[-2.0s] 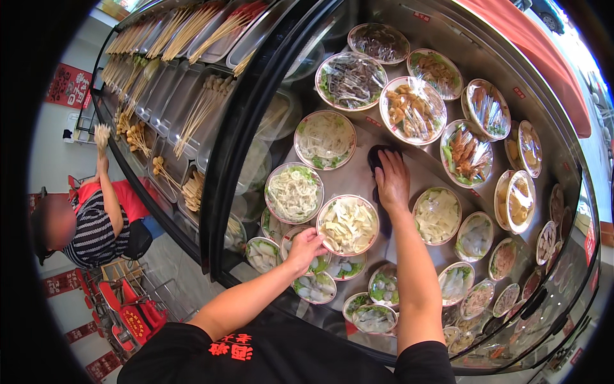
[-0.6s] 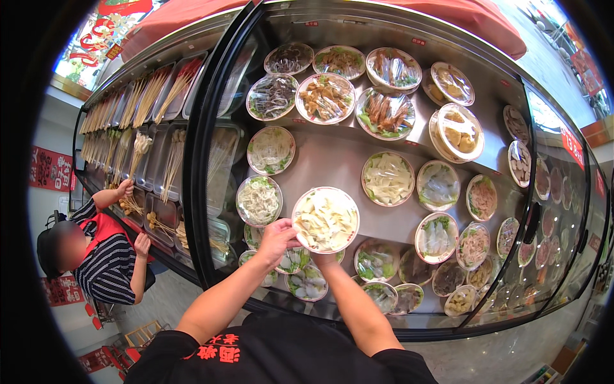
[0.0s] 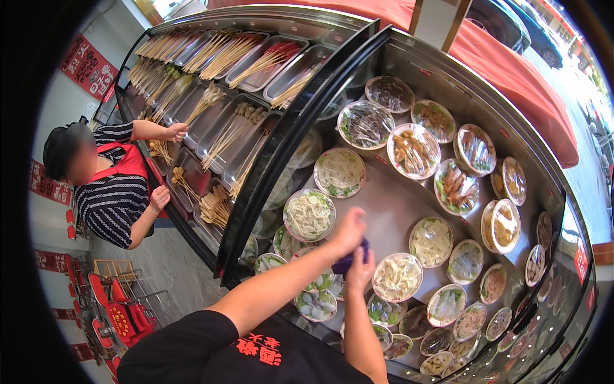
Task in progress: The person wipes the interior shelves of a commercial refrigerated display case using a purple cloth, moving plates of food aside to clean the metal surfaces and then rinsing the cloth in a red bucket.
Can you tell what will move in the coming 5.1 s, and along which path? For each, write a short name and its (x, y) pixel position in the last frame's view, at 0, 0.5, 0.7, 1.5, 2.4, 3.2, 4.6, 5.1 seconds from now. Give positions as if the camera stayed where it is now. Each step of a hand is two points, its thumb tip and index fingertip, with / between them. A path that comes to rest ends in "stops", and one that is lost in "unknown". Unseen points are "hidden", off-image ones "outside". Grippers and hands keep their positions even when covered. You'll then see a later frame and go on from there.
purple cloth: (351, 259) (397, 198) (385, 194) (334, 168) (361, 203) hidden hidden (357, 275)
plate of white strips with lettuce: (340, 173) (339, 177) (335, 178) (304, 236) (399, 214) (389, 209) stops
plate of white strips with lettuce: (309, 214) (309, 214) (309, 214) (309, 214) (309, 214) (310, 223) (273, 279) (330, 186)
left hand: (358, 226)/(358, 217) (318, 181)/(317, 181) (315, 185)/(314, 185) (276, 248)/(280, 246) (379, 217)/(372, 210) (294, 239)/(297, 234) (256, 291)/(260, 286) (316, 203)/(317, 202)
right hand: (359, 250)/(361, 247) (409, 192)/(418, 199) (384, 189)/(399, 190) (333, 169)/(328, 161) (351, 219)/(360, 204) (334, 171)/(332, 156) (309, 247)/(305, 241) (371, 250)/(363, 254)

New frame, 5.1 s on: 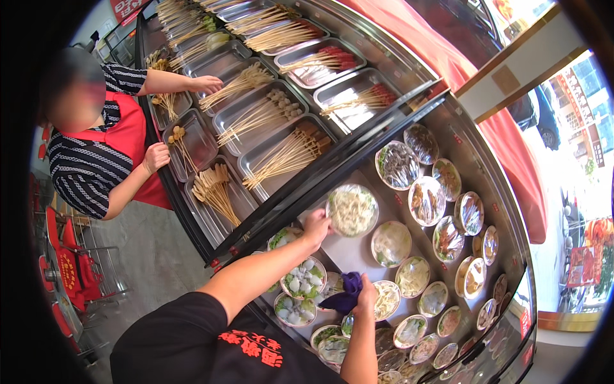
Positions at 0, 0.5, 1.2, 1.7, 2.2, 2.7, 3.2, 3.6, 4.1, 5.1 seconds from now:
purple cloth: (346, 293) (360, 272) (312, 266) (310, 275) (349, 344) (392, 310) (375, 281) (375, 277) (394, 277) (368, 347)
plate of pale yellow slices: (385, 300) (385, 300) (385, 300) (385, 300) (385, 300) (378, 301) (350, 274) (356, 262) (355, 264) (371, 277)
plate of white strips with lettuce: (390, 243) (390, 243) (390, 243) (324, 224) stops
plate of white strips with lettuce: (352, 210) (356, 199) stops
plate of pale yellow slices: (413, 276) (413, 276) (413, 276) (413, 276) (413, 276) (413, 276) (390, 242) (385, 234) stops
left hand: (330, 219)/(331, 219) (340, 206)/(341, 203) (289, 246)/(292, 245) (308, 233)/(308, 231) (343, 289)/(343, 285) (353, 295)/(354, 294) (321, 275)/(324, 273) (327, 266)/(329, 264) (325, 267)/(328, 264) (405, 284)/(404, 280)
right hand: (365, 274)/(355, 276) (379, 260)/(373, 256) (323, 252)/(319, 252) (322, 256)/(313, 256) (370, 333)/(364, 329) (404, 296)/(397, 295) (390, 264)/(385, 262) (391, 257)/(384, 257) (408, 264)/(419, 257) (388, 342)/(386, 337)

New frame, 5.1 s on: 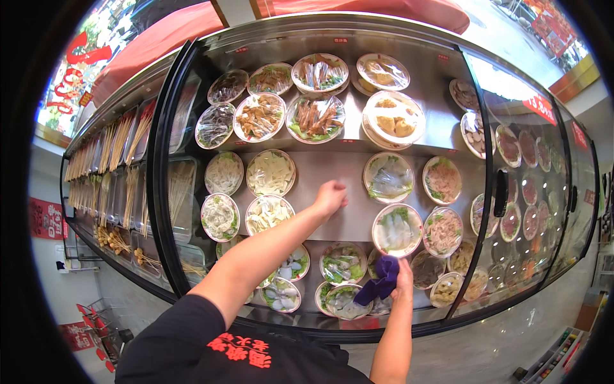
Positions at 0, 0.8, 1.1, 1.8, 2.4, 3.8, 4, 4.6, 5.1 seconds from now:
purple cloth: (381, 278) (317, 271) (319, 270) (392, 341) (416, 335) (421, 269) (418, 289) (468, 197) (465, 181)
plate of grayish fish slices: (389, 178) (337, 177) stops
plate of white fish fillets with lettuce: (397, 230) (328, 230) (331, 230) stops
plate of gray-white fish pieces: (346, 300) (346, 300) (346, 300) (346, 300) (362, 292) (395, 225) stops
left hand: (345, 192)/(344, 189) (313, 169)/(315, 166) (317, 169)/(318, 167) (324, 286)/(327, 281) (343, 277)/(344, 275) (346, 280)/(347, 274) (347, 299)/(351, 292) (276, 308)/(279, 305) (308, 282)/(310, 280)
right hand: (398, 258)/(393, 254) (329, 257)/(325, 253) (332, 256)/(328, 252) (421, 323)/(400, 321) (443, 325)/(429, 319) (437, 258)/(426, 254) (441, 281)/(429, 272) (487, 202)/(489, 195) (466, 196)/(474, 186)

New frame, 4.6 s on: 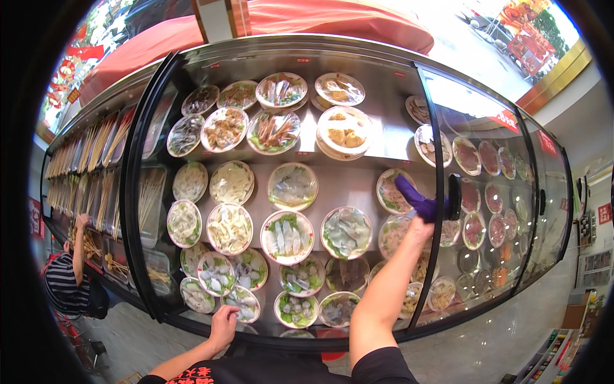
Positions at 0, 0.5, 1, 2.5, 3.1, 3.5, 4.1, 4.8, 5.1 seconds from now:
purple cloth: (422, 204) (420, 191) (418, 196) (405, 202) (441, 190) (394, 244) (403, 155) (334, 331) outside
plate of pink meat with lettuce: (393, 191) (393, 191) (391, 191) (377, 191) (393, 194) stops
left hand: (234, 316)/(237, 312) (262, 289)/(265, 287) (368, 194)/(366, 191) (348, 199)/(348, 197) (373, 195)/(373, 194) (359, 219)/(359, 214) (234, 295)/(237, 291) (231, 316)/(235, 313) (207, 283)/(206, 276)
right hand: (442, 208)/(443, 200) (422, 205)/(430, 195) (414, 214)/(424, 198) (416, 200)/(416, 198) (445, 197)/(448, 192) (411, 247)/(408, 230) (419, 153)/(417, 147) (363, 321)/(345, 310) (320, 380)/outside

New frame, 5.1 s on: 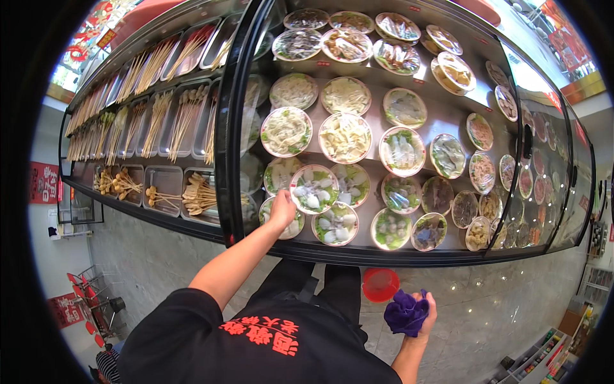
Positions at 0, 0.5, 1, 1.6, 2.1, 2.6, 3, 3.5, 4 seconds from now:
purple cloth: (406, 313) (381, 237) (372, 241) (410, 243) (401, 175) (395, 204) (387, 230) (372, 270) (353, 259)
plate of baby cuttlefish on lettuce: (314, 189) (314, 190) (305, 194) (287, 203) (282, 212) (306, 213) (334, 220) (332, 219) (308, 211)
plate of baby cuttlefish on lettuce: (335, 224) (335, 224) (336, 225) (377, 205) (402, 130) (405, 125) stops
left hand: (292, 203)/(290, 196) (289, 191)/(288, 187) (284, 199)/(287, 199) (264, 215)/(266, 213) (257, 229)/(259, 227) (276, 229)/(280, 224) (298, 231)/(302, 227) (297, 234)/(301, 230) (273, 238)/(278, 229)
right hand: (434, 293)/(421, 301) (368, 228)/(366, 221) (359, 232)/(359, 232) (400, 225)/(395, 226) (407, 154)/(400, 154) (386, 186)/(384, 159) (350, 212)/(347, 197) (352, 252)/(338, 236) (330, 238)/(315, 231)

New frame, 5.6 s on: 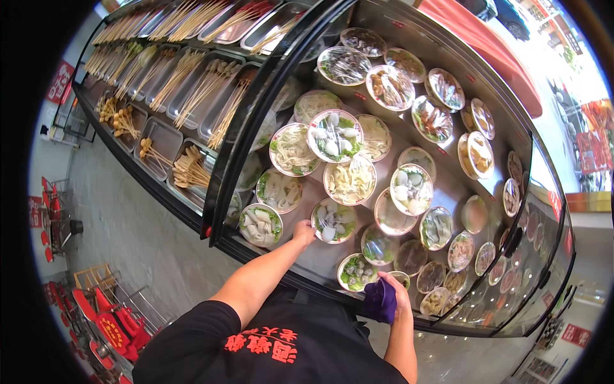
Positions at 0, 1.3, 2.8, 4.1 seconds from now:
purple cloth: (380, 300) (378, 290) (347, 225) hidden
plate of baby cuttlefish on lettuce: (333, 221) (380, 141) stops
plate of squid rolls on lettuce: (279, 190) (279, 190) (277, 190) (454, 225)
plate of squid rolls on lettuce: (260, 225) (260, 225) (265, 226) (376, 232)
left hand: (315, 229)/(316, 226) (361, 154)/(363, 151) (258, 211)/(263, 210) (336, 226)/(338, 224)
right hand: (387, 275)/(379, 273) (400, 275)/(390, 270) (291, 203)/(293, 199) (442, 246)/(442, 243)

